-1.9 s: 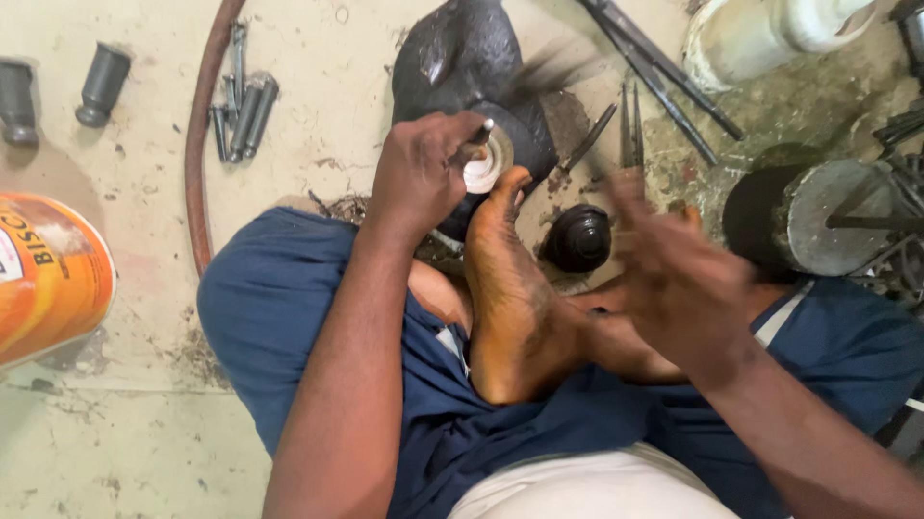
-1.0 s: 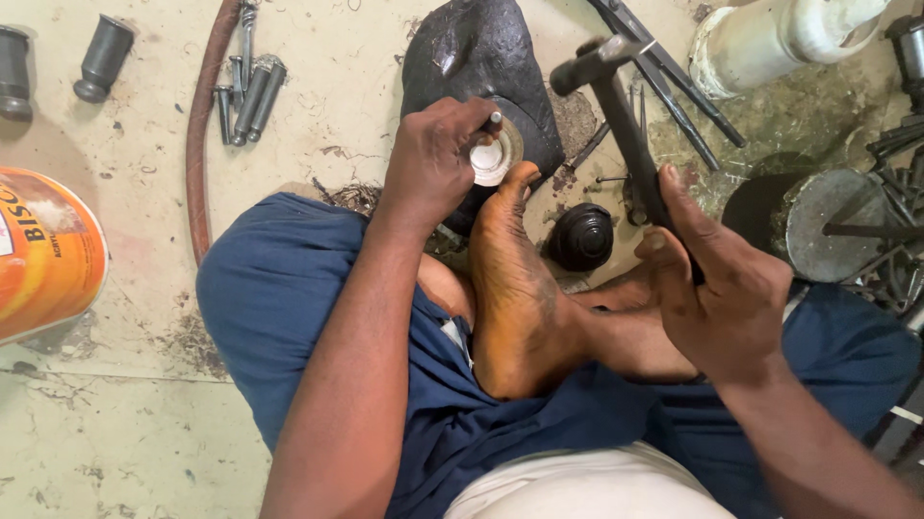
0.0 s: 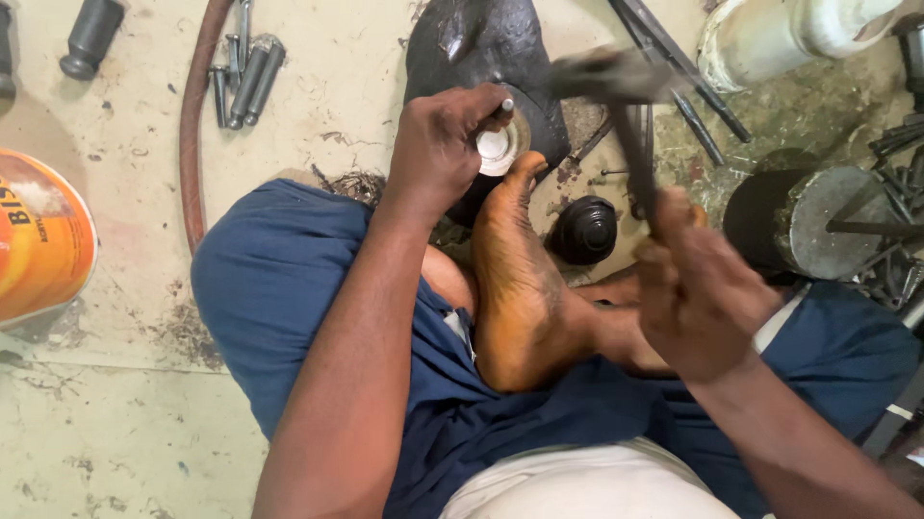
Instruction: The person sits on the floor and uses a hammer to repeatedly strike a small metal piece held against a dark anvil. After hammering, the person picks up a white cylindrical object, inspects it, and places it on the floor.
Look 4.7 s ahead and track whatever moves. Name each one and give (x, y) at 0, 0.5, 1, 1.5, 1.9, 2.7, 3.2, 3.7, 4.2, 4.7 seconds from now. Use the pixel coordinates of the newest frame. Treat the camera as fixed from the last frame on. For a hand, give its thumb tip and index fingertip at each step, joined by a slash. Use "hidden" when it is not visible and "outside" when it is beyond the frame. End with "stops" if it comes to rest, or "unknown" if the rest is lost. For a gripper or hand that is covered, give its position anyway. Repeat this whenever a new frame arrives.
dark metal hammer: (630, 138) (607, 127) (675, 135) (571, 134) (599, 125) (690, 123) (653, 147) (855, 160) (572, 146) (787, 133)
left hand: (487, 118)/(506, 97) (503, 113)/(509, 91) (506, 97)/(512, 100) (495, 103)/(518, 97) (487, 101)/(524, 100) (497, 108)/(525, 96) (504, 105)/(511, 80) (500, 124)/(513, 97) (508, 121)/(511, 103) (493, 128)/(505, 102)
right hand: (653, 223)/(673, 173) (641, 225)/(655, 178) (686, 240)/(712, 187) (634, 240)/(631, 185) (656, 234)/(658, 182) (691, 225)/(713, 170) (674, 254)/(698, 205) (665, 257)/(674, 218) (619, 233)/(619, 184) (723, 231)/(780, 172)

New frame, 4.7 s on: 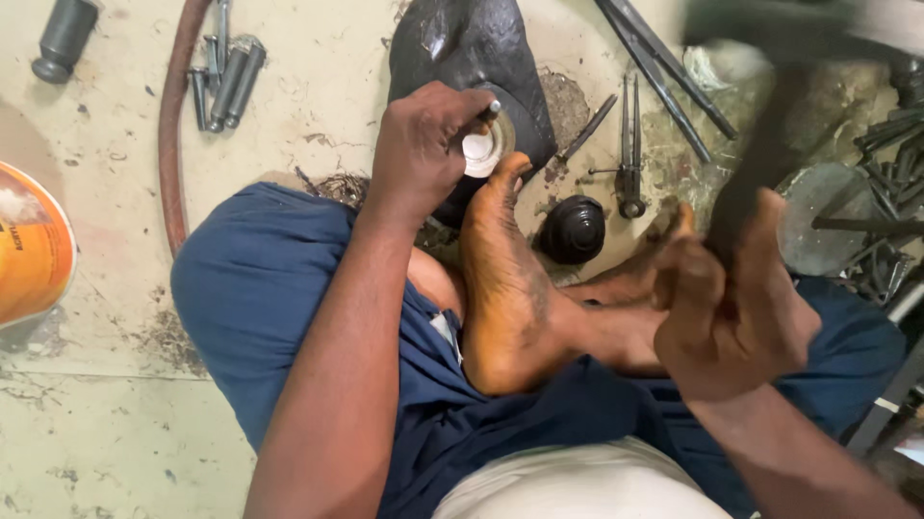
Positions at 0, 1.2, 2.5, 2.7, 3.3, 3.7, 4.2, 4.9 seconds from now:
dark metal hammer: (772, 130) (639, 93) (641, 111) (620, 115) (759, 81) (835, 79) (577, 124) (602, 115)
right hand: (710, 230)/(766, 170) (648, 226)/(664, 166) (676, 230)/(698, 162) (654, 238)/(675, 174) (707, 209)/(738, 147) (714, 218)/(740, 157) (643, 230)/(644, 170) (645, 231)/(659, 167)

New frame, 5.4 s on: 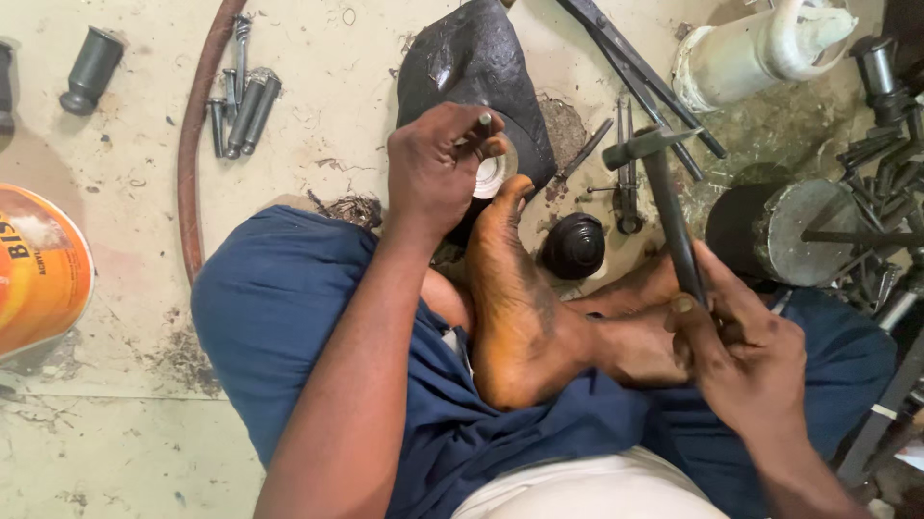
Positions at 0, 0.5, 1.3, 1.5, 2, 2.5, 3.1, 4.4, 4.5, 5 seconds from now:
dark metal hammer: (667, 205) (651, 156) (676, 111) (551, 146) (659, 115) (548, 144) (558, 147) (567, 134) (664, 117) (611, 143)
thin metal punch: (478, 131) (485, 129) (488, 120) (483, 131) (484, 124) (479, 133) (484, 134) (474, 124) (463, 112) (483, 123)
left hand: (493, 136)/(500, 121) (484, 131)/(499, 108) (489, 125)/(498, 109) (492, 120)/(495, 123) (475, 132)/(497, 123) (494, 120)/(498, 123) (505, 127)/(499, 133) (484, 117)/(489, 122) (464, 111)/(481, 93) (487, 120)/(494, 104)
right hand: (684, 302)/(697, 242) (681, 268)/(700, 204) (659, 218)/(661, 160) (628, 249)/(607, 202) (656, 223)/(660, 175) (626, 237)/(617, 181) (633, 239)/(615, 195) (625, 231)/(629, 175) (656, 232)/(683, 174) (649, 239)/(659, 177)

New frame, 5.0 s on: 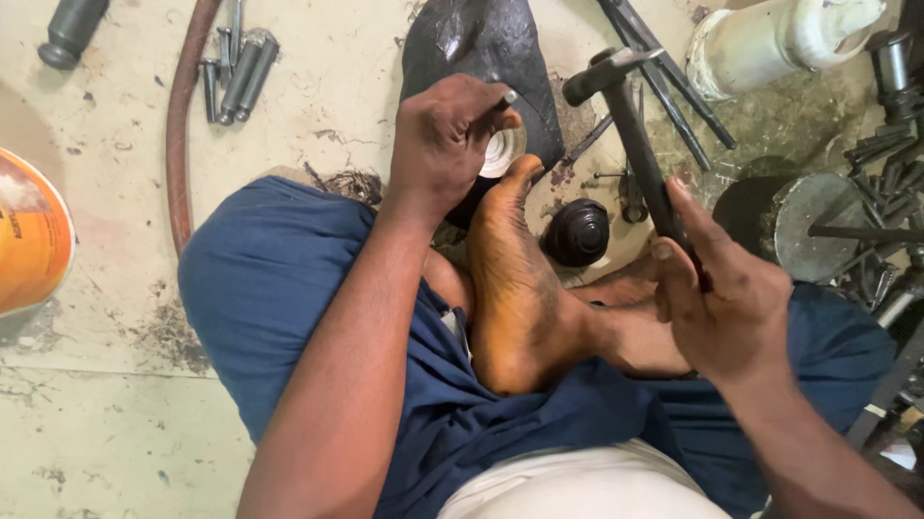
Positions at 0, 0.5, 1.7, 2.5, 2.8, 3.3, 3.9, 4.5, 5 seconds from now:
dark metal hammer: (635, 141) (775, 107) (583, 141) (657, 121) (645, 115) (650, 110) (654, 134) (889, 137) (806, 75)
left hand: (504, 107)/(514, 90) (507, 112)/(511, 90) (513, 109)/(521, 94) (498, 112)/(505, 91) (494, 114)/(510, 91) (499, 115)/(506, 91) (503, 113)/(516, 98) (492, 115)/(504, 94) (484, 108)/(498, 86)
right hand: (665, 244)/(683, 181) (715, 240)/(754, 184) (647, 241)/(648, 202) (682, 233)/(701, 180) (632, 230)/(637, 157) (664, 225)/(693, 173) (673, 248)/(700, 203) (676, 228)/(695, 159) (724, 231)/(757, 163)

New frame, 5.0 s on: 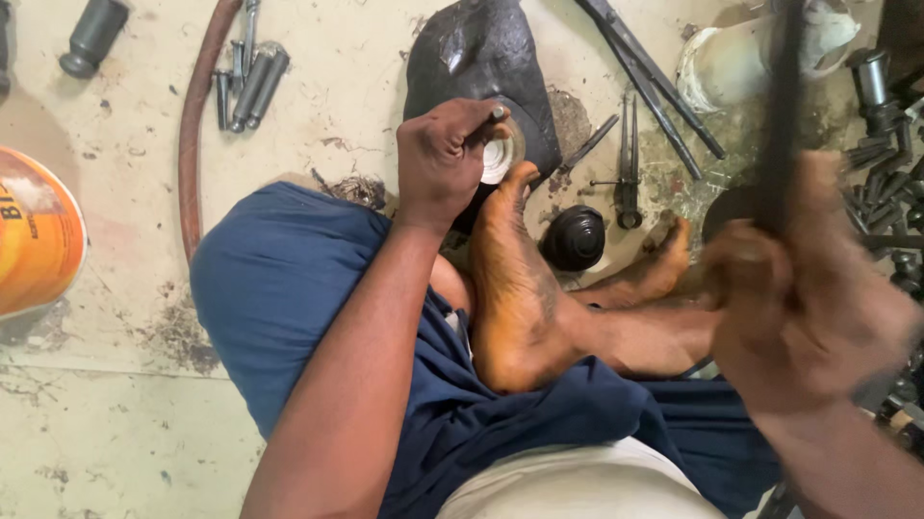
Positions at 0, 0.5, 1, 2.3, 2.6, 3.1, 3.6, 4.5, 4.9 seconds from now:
dark metal hammer: (783, 94) (889, 185) (782, 81) (581, 100) (921, 162) (557, 114) (779, 80) (628, 65) (812, 94)
thin metal punch: (487, 125) (487, 123) (489, 110) (487, 118) (494, 114) (488, 112) (493, 99) (497, 108) (500, 104)
left hand: (485, 126)/(498, 105) (482, 128)/(499, 99) (488, 115)/(509, 85) (482, 116)/(501, 89) (495, 113)/(499, 92) (494, 111)/(501, 89) (500, 106)/(501, 97) (513, 102)/(511, 98) (500, 109)/(511, 103)
right hand: (715, 236)/(743, 172) (738, 236)/(821, 148) (750, 236)/(802, 176) (667, 208)/(646, 145) (770, 199)/(777, 159) (685, 201)/(653, 150) (732, 161)/(745, 110) (678, 179)/(670, 121) (728, 176)/(741, 114)

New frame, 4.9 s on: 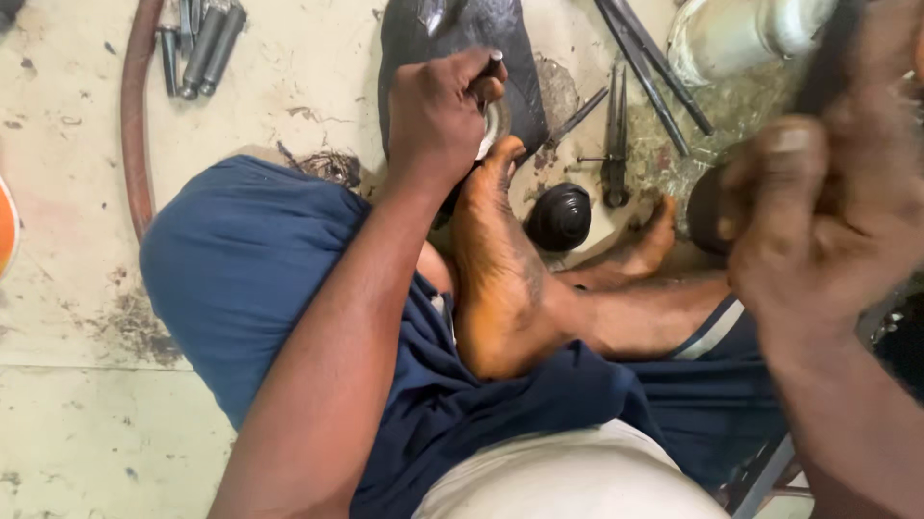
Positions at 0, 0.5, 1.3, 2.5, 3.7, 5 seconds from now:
dark metal hammer: (829, 61) (576, 82) (676, 83) (808, 97) (662, 120) (601, 95)
thin metal punch: (487, 74) (478, 83) (479, 85) (479, 88) (437, 52) (480, 89)
left hand: (486, 79)/(499, 72) (491, 78)/(498, 74) (468, 92)/(494, 72) (472, 102)/(488, 82) (432, 37)/(439, 29) (467, 91)/(486, 65)
right hand: (732, 153)/(750, 83) (643, 172)/(632, 114) (703, 204)/(730, 153) (701, 192)/(727, 139) (672, 232)/(702, 173) (633, 243)/(658, 199)

